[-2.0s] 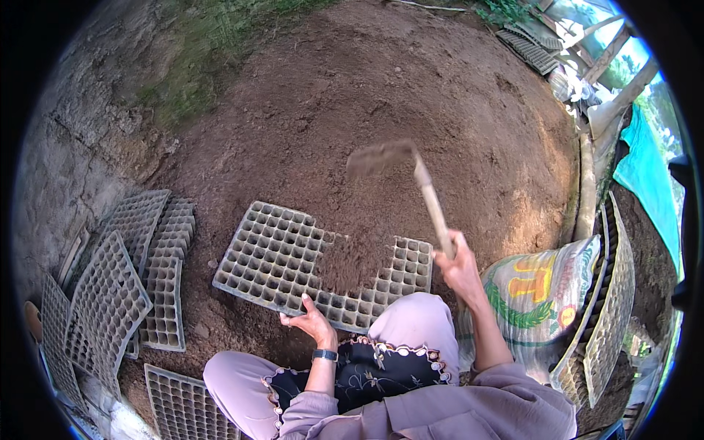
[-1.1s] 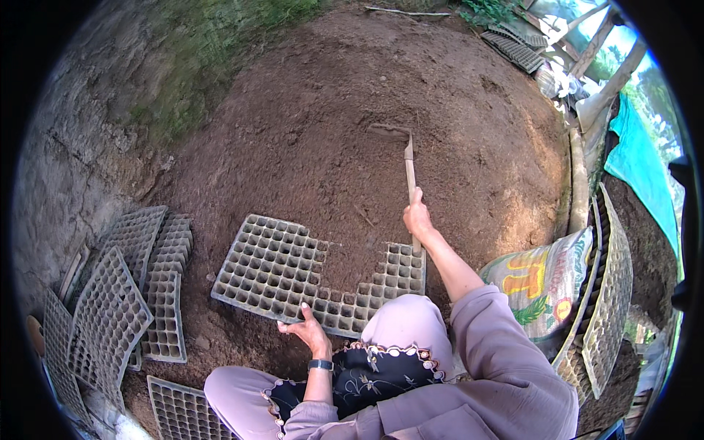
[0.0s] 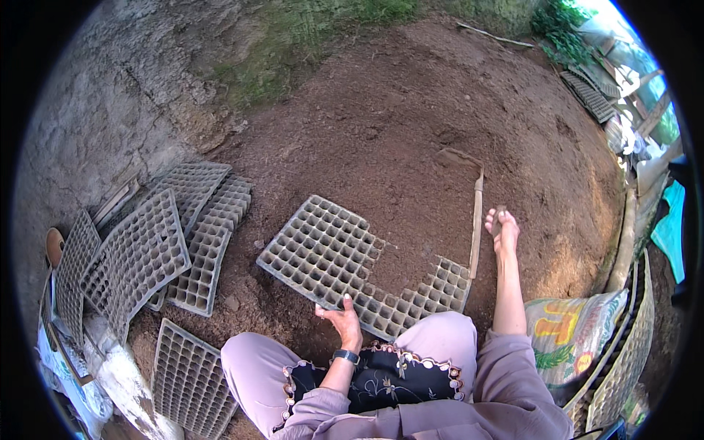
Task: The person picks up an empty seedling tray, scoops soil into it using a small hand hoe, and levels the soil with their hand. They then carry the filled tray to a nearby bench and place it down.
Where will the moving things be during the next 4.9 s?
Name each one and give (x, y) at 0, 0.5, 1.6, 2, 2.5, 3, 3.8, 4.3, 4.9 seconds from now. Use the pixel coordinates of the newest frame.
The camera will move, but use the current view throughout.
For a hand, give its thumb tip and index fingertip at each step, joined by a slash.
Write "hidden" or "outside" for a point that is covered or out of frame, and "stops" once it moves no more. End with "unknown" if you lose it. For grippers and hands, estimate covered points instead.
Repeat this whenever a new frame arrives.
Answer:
small hand hoe with wooden handle: (479, 198) (479, 198) (497, 184) (480, 178) (465, 162) (440, 173) (436, 209) (447, 274) (480, 244)
small soil clod: (498, 222) (475, 181) hidden hidden hidden hidden hidden hidden hidden
right hand: (501, 212)/(497, 207) (492, 188)/(481, 181) (474, 222)/(500, 201) (467, 220)/(489, 192) (453, 201)/(474, 171) (430, 216)/(441, 183) (439, 247)/(446, 211) (457, 328)/(462, 294) (475, 298)/(490, 263)

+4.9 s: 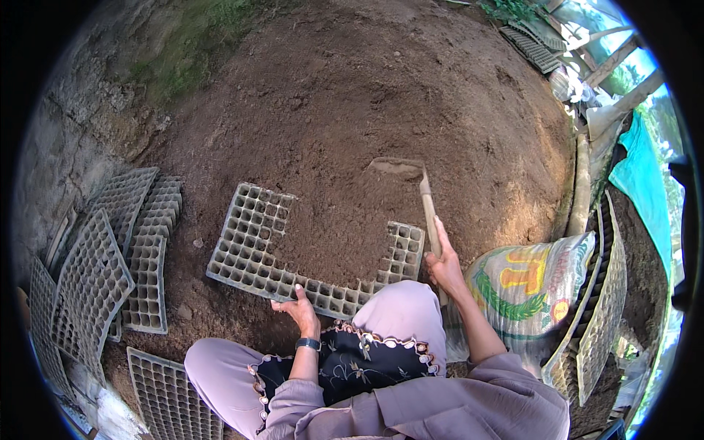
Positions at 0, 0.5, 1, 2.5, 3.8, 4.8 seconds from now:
small hand hoe with wooden handle: (427, 200) (416, 186) (397, 216) (433, 161) stops
left hand: (298, 286)/(273, 292) (298, 285)/(271, 293) (300, 284)/(273, 293) (230, 249)/(216, 246) (283, 403)/(280, 375) (290, 408)/(297, 377)
right hand: (431, 257)/(441, 218) (417, 241)/(426, 202) (398, 268)/(405, 233) (339, 259)/(326, 235) (346, 273)/(366, 226) (248, 250)/(226, 237)

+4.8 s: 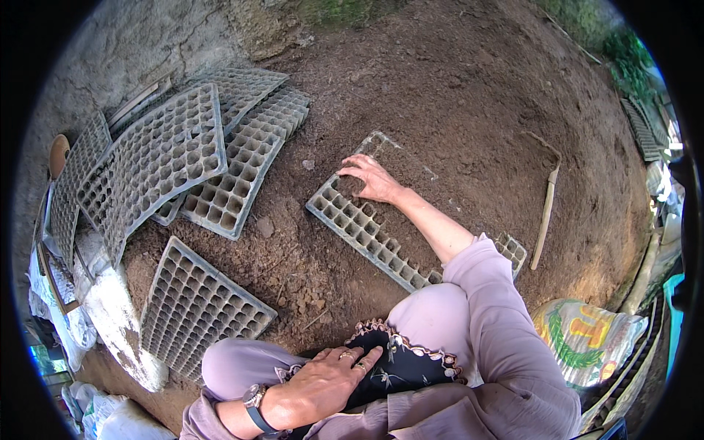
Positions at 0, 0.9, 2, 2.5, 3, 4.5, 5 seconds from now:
left hand: (351, 377)/(377, 345) (349, 364)/(377, 334) (352, 365)/(381, 336) (348, 360)/(378, 334) (355, 364)/(395, 328) (357, 383)/(387, 357) (352, 385)/(384, 360)
right hand: (354, 196)/(338, 173) (385, 170)/(385, 151) (360, 190)/(351, 178) (371, 178)/(371, 174) (429, 160)/(431, 150) (366, 173)/(355, 158) (329, 201)/(329, 183)

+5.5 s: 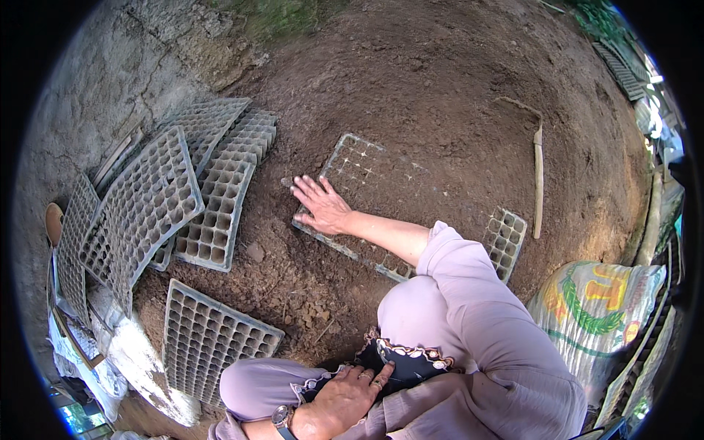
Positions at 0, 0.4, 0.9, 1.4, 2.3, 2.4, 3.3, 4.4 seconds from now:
left hand: (366, 391)/(394, 363) (373, 383)/(402, 357) (393, 402)/(400, 388) (388, 395)/(402, 381) (384, 390)/(395, 379) stops
right hand: (296, 218)/(295, 187) (374, 181)/(368, 160) (404, 257)/(395, 239) (439, 288)/(433, 275) (494, 230)/(491, 224) (493, 231)/(492, 225) (438, 205)/(441, 186) (507, 181)/(515, 168)

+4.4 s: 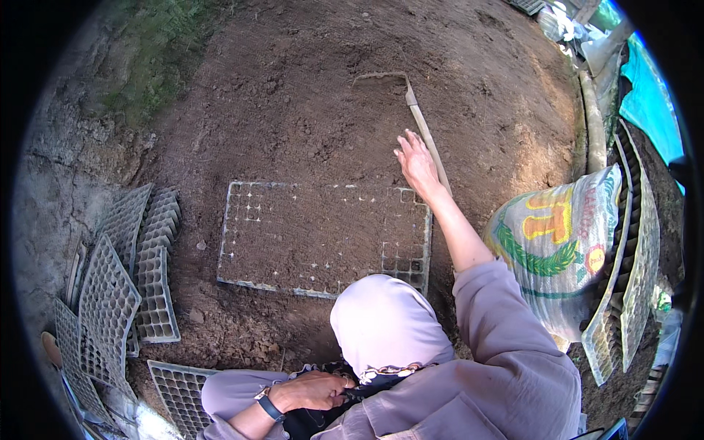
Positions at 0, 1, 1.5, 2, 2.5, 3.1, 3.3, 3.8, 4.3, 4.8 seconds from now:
left hand: (341, 401)/(353, 388) (338, 399)/(350, 386) (341, 400)/(352, 385) (333, 405)/(342, 395) (333, 408)/(342, 398) (331, 407)/(322, 403) (329, 406)/(323, 400) (323, 391)/(328, 387) (330, 401)/(336, 392) (344, 395)/(337, 373)
right hand: (397, 155)/(401, 139) (305, 185)/(306, 166) (387, 218)/(386, 202) (397, 298)/(392, 277) (357, 197)/(355, 170) (370, 303)/(365, 290) (401, 303)/(394, 288) (307, 296)/(291, 279) (375, 284)/(362, 264) (340, 286)/(331, 259)

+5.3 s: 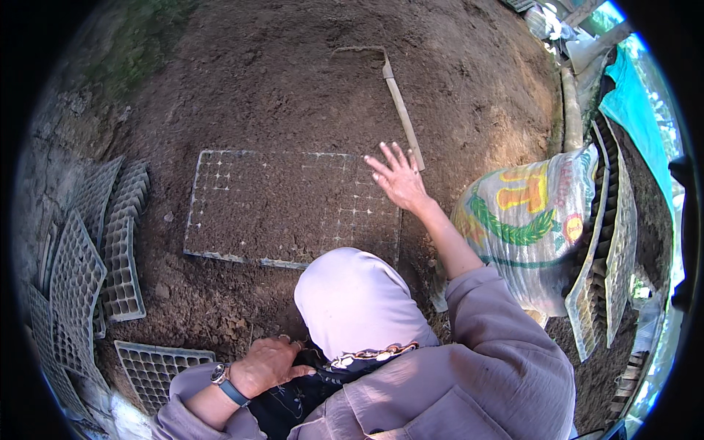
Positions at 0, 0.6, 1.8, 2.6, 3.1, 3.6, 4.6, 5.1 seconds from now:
left hand: (314, 373)/(297, 348) (321, 375)/(325, 369) (330, 378)/(332, 377) (330, 377)/(332, 377) (323, 377)/(326, 375) (325, 374)/(326, 373) (319, 376)/(320, 372) (319, 378)/(322, 374)
right hand: (375, 176)/(369, 156) (369, 192)/(373, 164) (328, 217)/(318, 201) (290, 213)/(280, 211) (468, 126)/(471, 112) (301, 270)/(285, 248) (243, 145)/(246, 141) (296, 163)/(300, 139)

